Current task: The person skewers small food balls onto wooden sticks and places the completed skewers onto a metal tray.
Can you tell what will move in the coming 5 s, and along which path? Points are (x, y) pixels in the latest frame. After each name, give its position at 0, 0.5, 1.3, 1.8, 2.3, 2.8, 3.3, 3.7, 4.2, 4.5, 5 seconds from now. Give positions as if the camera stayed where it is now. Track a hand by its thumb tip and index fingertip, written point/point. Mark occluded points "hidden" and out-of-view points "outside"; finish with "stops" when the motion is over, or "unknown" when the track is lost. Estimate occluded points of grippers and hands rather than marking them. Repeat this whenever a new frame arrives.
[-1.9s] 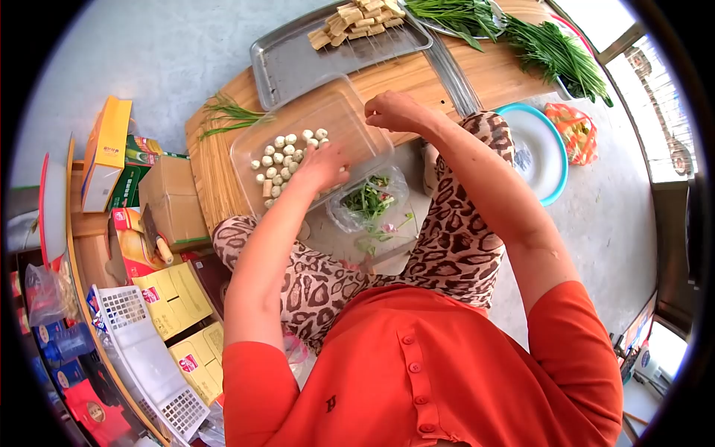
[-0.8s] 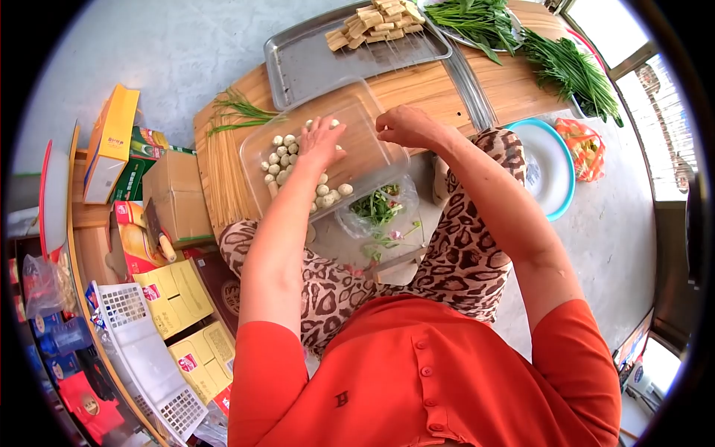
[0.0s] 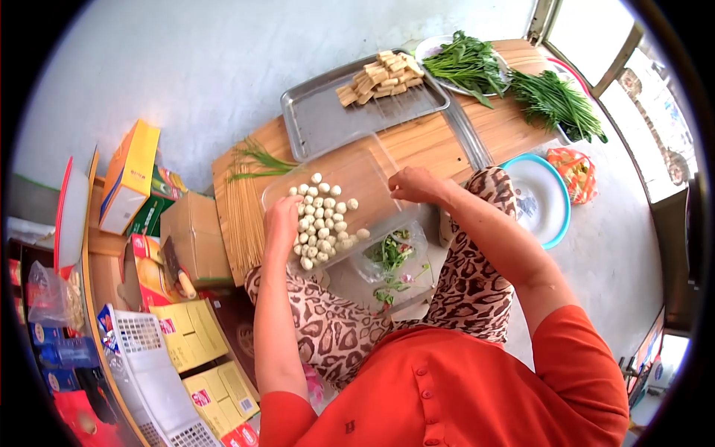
thin skewer: hidden hidden hidden hidden (479, 161) (440, 166) (392, 174) (347, 183) (345, 196) (341, 205) (323, 219)
left hand: (296, 203)/(301, 198) (302, 201)/(308, 191) (311, 207)/(309, 194) (316, 207)/(314, 195) (320, 208)/(319, 196) (280, 180)/(298, 174) (294, 188)/(305, 188) (297, 196)/(299, 192) (300, 221)/(304, 218) (304, 195)/(305, 190) (288, 189)/(292, 184)
right hand: (395, 195)/(397, 192) (379, 198)/(381, 193) (492, 152)/(494, 149) (491, 155)/(493, 156) (495, 158)/(496, 165) (392, 213)/(396, 215) (332, 228)/(338, 234) (354, 197)/(349, 204) (356, 203)/(355, 210) (358, 209)/(353, 215) (341, 223)/(333, 229)

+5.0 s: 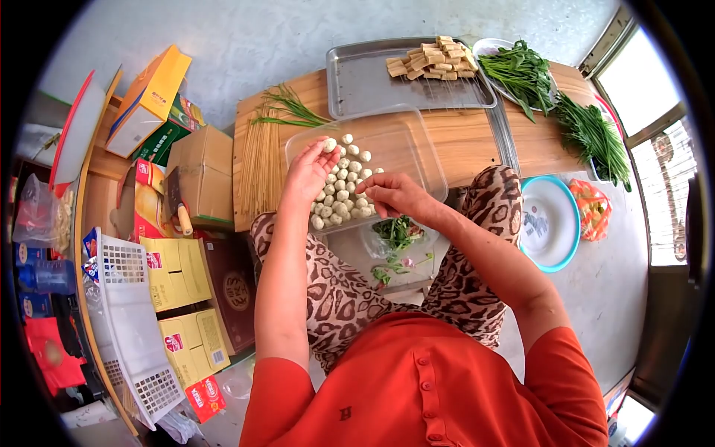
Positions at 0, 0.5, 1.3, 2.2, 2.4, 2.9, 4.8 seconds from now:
thin skewer: (352, 182) (357, 172) (367, 173) (367, 177) (357, 182) stops
white food ball: hidden hidden hidden (343, 161) (332, 149) (337, 144) (342, 144)
left hand: (320, 143)/(325, 140) (346, 180)/(345, 177) (326, 177)/(326, 177) (341, 161)/(342, 158) (323, 147)/(325, 145) (327, 143)/(333, 140) (334, 144)/(336, 138)
right hand: (370, 191)/(359, 195) (376, 180)/(367, 184) (386, 180)/(378, 183) (385, 183)/(377, 187) (379, 186)/(371, 191) (374, 189)/(363, 193) (374, 189)/(366, 194)

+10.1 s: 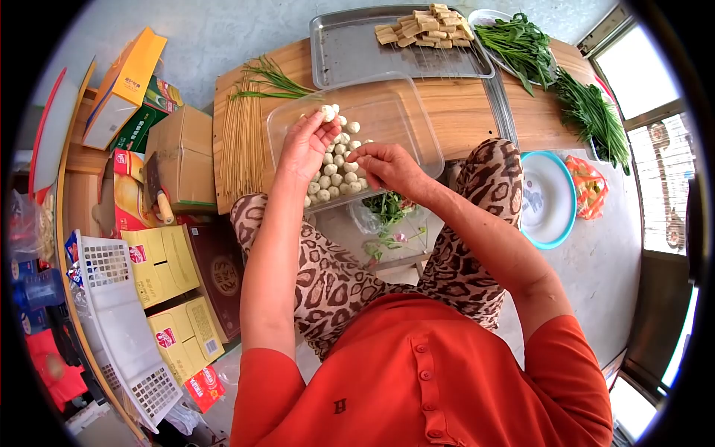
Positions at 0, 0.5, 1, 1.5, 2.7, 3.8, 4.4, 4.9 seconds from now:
thin skewer: (340, 150) (359, 129) (348, 127) (372, 109) (356, 130) (350, 147) stops
white food ball: (327, 113) (356, 123) (342, 116) (376, 117) (363, 138) (358, 155) stops
white food ball: hidden hidden hidden (345, 139) (317, 117) hidden (310, 111) (315, 110)
left hand: (317, 113)/(327, 110) (346, 124)/(354, 116) (335, 117)/(344, 109) (343, 143)/(341, 140) (309, 117)/(310, 117) unknown
right hand: (360, 160)/(350, 162) (364, 144)/(356, 148) (364, 154)/(359, 159) (379, 133)/(371, 139) (377, 156)/(364, 160) (371, 170)/(361, 177) stops

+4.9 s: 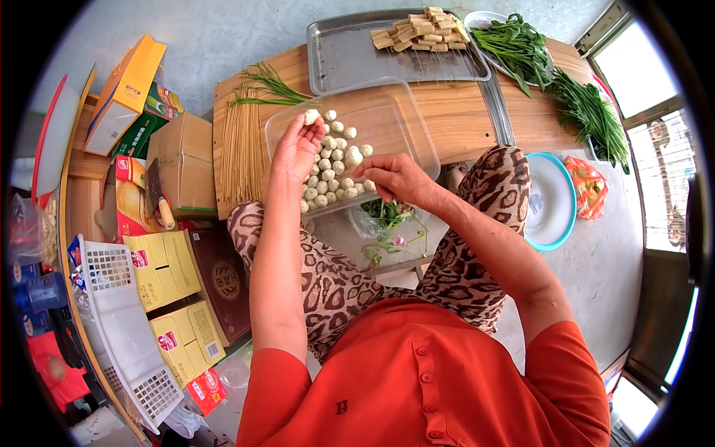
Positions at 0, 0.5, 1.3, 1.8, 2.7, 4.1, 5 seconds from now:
thin skewer: (346, 149) (347, 136) (352, 128) (353, 129) (353, 133) (353, 119) (329, 146)
white food ball: (354, 158) (354, 145) (359, 136) (355, 132) (356, 137) (360, 129) (337, 155)
white food ball: (311, 116) (335, 123) (346, 120) (347, 121) (348, 126) (353, 117) (328, 145)
left hand: (299, 116)/(307, 115) (323, 122)/(333, 118) (354, 138)/(359, 126) (347, 134)/(355, 122) (349, 134)/(356, 119) (295, 121)/(296, 114) (282, 121)/(289, 119)
right hand: (367, 174)/(357, 181) (365, 162)/(357, 168) (369, 154)/(361, 160) (368, 156)/(359, 161) (368, 159)/(360, 160) (374, 153)/(364, 156) (358, 176)/(348, 182)

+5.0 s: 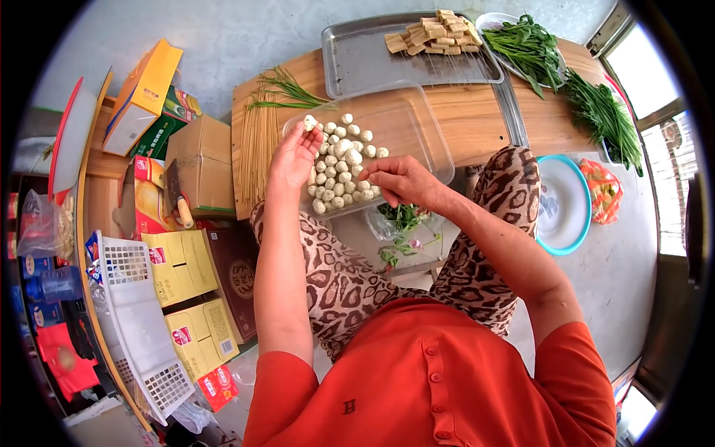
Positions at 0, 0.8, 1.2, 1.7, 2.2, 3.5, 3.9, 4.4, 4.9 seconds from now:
thin skewer: (345, 149) (344, 149) (343, 149) (343, 149) (343, 147) (371, 126) (364, 131) (351, 149) (349, 151)
white food ball: (353, 158) (352, 159) (351, 159) (352, 158) (352, 157) (379, 134) (372, 140) (361, 157) (359, 159)
white food ball: (344, 148) (342, 149) (342, 148) (342, 148) (342, 146) (370, 125) (362, 130) (350, 148) (348, 150)
white food ball: (309, 123) (308, 123) (308, 123) (310, 124) (314, 121) (362, 116) (352, 121) (339, 141) (338, 142)
white food ball: hidden hidden hidden hidden hidden (371, 193) (332, 131) (312, 124) (315, 124)
left hand: (299, 124)/(307, 123) (298, 124)/(305, 124) (298, 124)/(306, 124) (301, 125)/(307, 124) (305, 124)/(312, 121) (371, 195)/(374, 187) (328, 133)/(329, 130) (303, 124)/(311, 126) (304, 125)/(312, 126)
right hand: (373, 177)/(364, 183) (372, 179)/(361, 183) (372, 178)/(361, 183) (373, 179)/(363, 184) (371, 178)/(365, 184) (391, 156)/(383, 160) (389, 161)/(380, 166) (381, 176)/(373, 183) (379, 177)/(369, 181)

